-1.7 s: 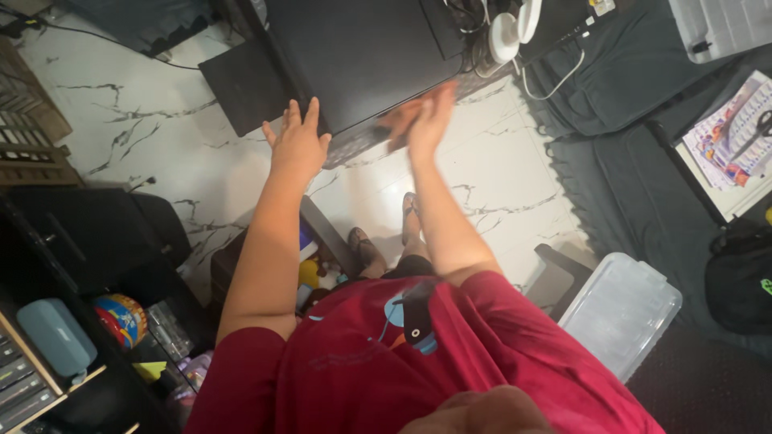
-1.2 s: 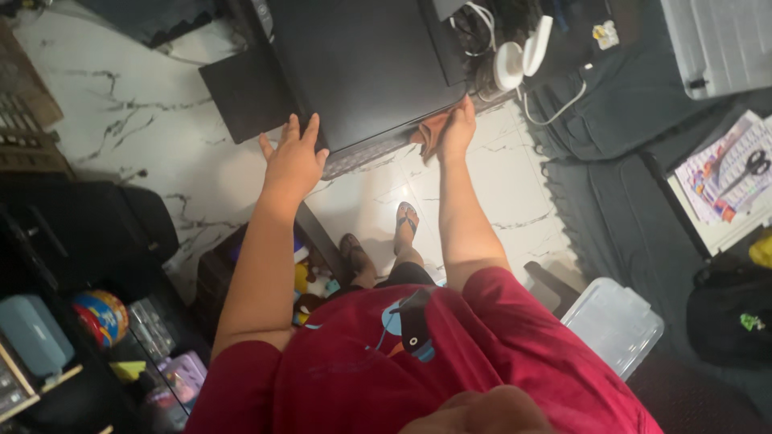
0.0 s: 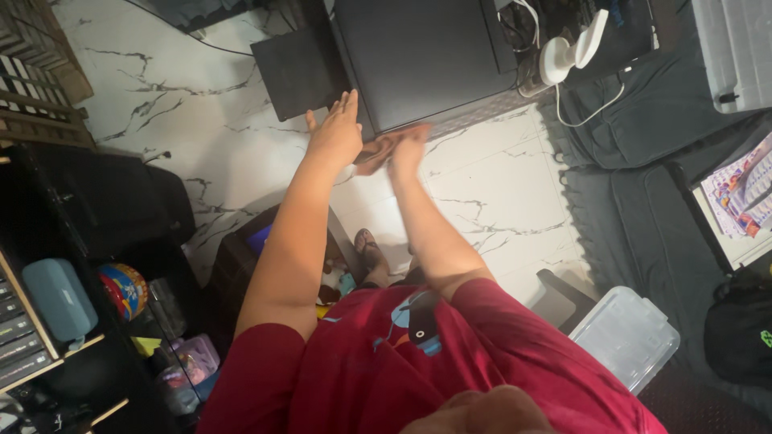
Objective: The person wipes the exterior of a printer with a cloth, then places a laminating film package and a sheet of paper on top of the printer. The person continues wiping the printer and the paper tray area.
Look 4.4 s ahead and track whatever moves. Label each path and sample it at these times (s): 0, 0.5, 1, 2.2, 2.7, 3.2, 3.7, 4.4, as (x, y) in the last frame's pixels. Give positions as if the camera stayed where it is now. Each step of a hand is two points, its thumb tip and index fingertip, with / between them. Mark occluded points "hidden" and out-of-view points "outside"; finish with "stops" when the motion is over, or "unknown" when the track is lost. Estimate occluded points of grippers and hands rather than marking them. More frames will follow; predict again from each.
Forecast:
orange-brown cloth: (384, 148) (382, 152) (370, 151) (495, 107) (466, 126) (451, 127) (429, 99) hidden
left hand: (355, 128)/(350, 92) (354, 129)/(350, 93) (353, 128)/(347, 95) (388, 126)/(361, 99) (450, 110)/(419, 77) (464, 99)/(432, 69) (466, 96)/(431, 68) (466, 90)/(431, 61)
right hand: (408, 129)/(425, 117) (410, 125)/(405, 117) (388, 128)/(376, 123) (515, 86)/(520, 64) (473, 83)/(462, 74) (456, 93)/(448, 86) (422, 60)/(419, 63) outside

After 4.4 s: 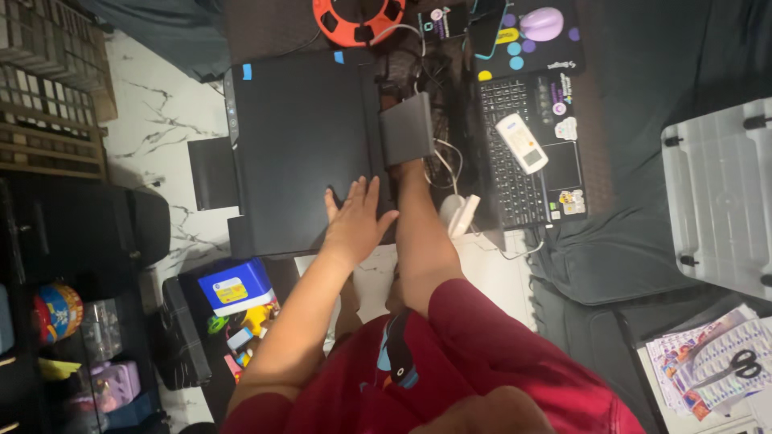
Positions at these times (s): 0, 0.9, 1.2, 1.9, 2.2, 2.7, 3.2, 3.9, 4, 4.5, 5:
orange-brown cloth: hidden hidden (402, 184) (385, 234) (387, 242) (395, 254) (401, 240) (368, 122) (365, 127) (393, 217) (384, 109)
left hand: (395, 212)/(372, 177) (396, 216)/(382, 179) (396, 216)/(381, 180) (394, 211)/(377, 178) (393, 212)/(378, 179) (378, 205)/(372, 183) (369, 201)/(378, 182) (358, 202)/(374, 192) (355, 200)/(367, 192) (362, 165)/(387, 142) (357, 166)/(387, 145)
right hand: (404, 114)/(395, 110) (412, 106)/(396, 101) (401, 160)/(392, 159) (390, 198)/(388, 187) (394, 211)/(393, 196) (396, 227)/(389, 210) (404, 208)/(403, 193) (384, 89)/(388, 80) (382, 89)/(387, 83) (389, 171)/(393, 165) (392, 78)/(388, 73)

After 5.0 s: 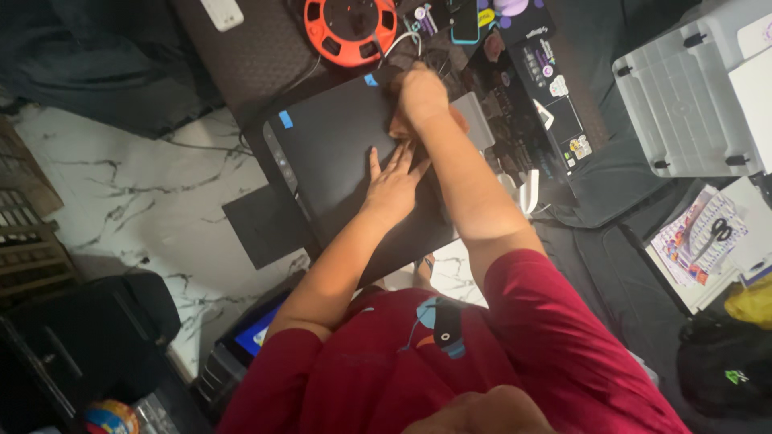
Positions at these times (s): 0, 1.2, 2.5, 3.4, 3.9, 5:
orange-brown cloth: (402, 121) (433, 209) (480, 142) (467, 200) (471, 219) (522, 134)
left hand: (405, 184)/(428, 156) (401, 176)/(415, 144) (401, 182)/(412, 157) stops
right hand: (405, 90)/(397, 85) (430, 175)/(426, 162) (424, 134)/(422, 130) (455, 168)/(445, 163) (462, 190)/(453, 184) (466, 118)/(467, 94)

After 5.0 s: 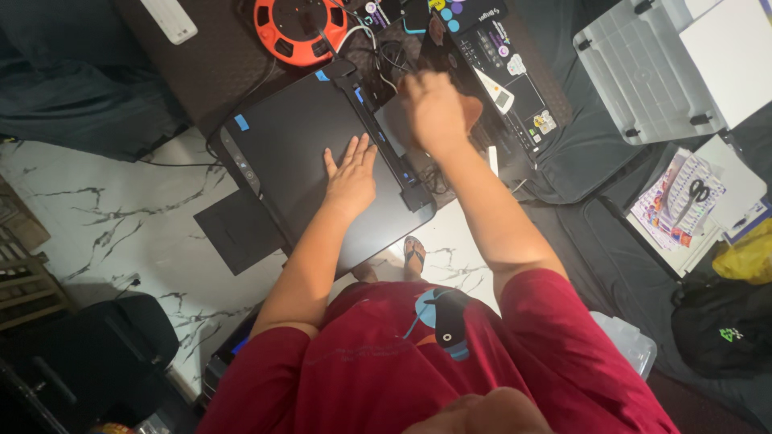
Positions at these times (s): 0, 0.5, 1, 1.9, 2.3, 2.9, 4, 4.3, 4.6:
orange-brown cloth: (467, 111) (467, 117) (462, 119) (444, 128) (431, 113) (411, 130) (412, 136) (404, 137) (390, 97)
left hand: (364, 178)/(371, 147) (364, 177)/(372, 148) (364, 180)/(372, 148) (373, 189)/(360, 160) (377, 197)/(356, 171) (400, 128)/(381, 99) (391, 133)/(390, 109) (386, 124)/(387, 100) (381, 138)/(370, 106)
right hand: (410, 102)/(407, 78) (409, 117)/(410, 113) (408, 120)/(407, 113) (449, 125)/(423, 94) (433, 89)/(437, 57) (408, 103)/(394, 92) (411, 110)/(404, 97) (395, 125)/(385, 119) (392, 108)/(385, 95)

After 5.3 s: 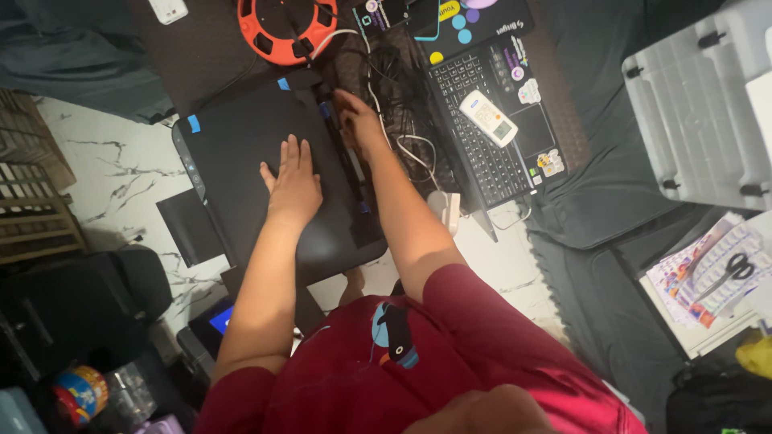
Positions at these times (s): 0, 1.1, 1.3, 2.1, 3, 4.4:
orange-brown cloth: (346, 123) (395, 242) (393, 246) (425, 227) (392, 261) (392, 258)
left hand: (315, 178)/(302, 142) (319, 188)/(314, 152) (324, 224)/(318, 187) (333, 255)/(327, 220) (354, 238)/(347, 241) (356, 238)/(354, 235)
right hand: (346, 116)/(336, 94) (402, 214)/(398, 202) (400, 218)/(395, 207) (384, 244)/(370, 240) (362, 227)/(360, 219) (371, 225)/(363, 201)

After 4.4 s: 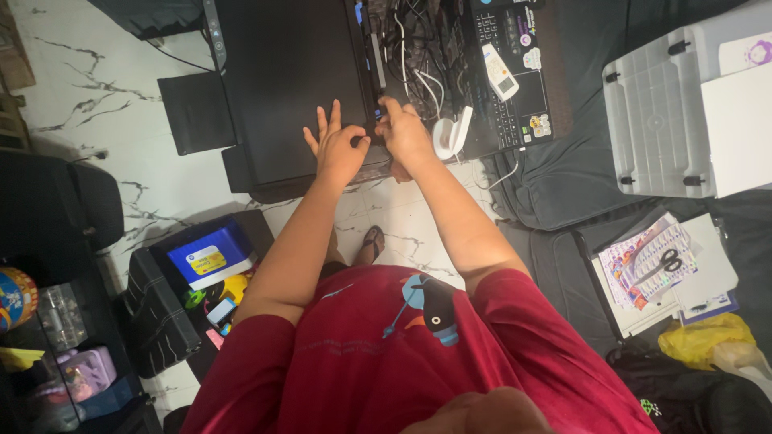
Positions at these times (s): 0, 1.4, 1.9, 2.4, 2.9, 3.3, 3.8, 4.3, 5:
orange-brown cloth: (399, 170) (407, 182) (410, 160) (407, 153) (403, 147) (399, 145) (395, 134) (396, 125) (375, 77)
right hand: (385, 132)/(382, 104) (395, 142)/(392, 134) (402, 121)/(395, 113) (397, 120)/(381, 115) (396, 108)/(390, 103) (390, 104)/(385, 100) (383, 95)/(381, 94) (390, 93)/(380, 88) (374, 33)/(380, 16)

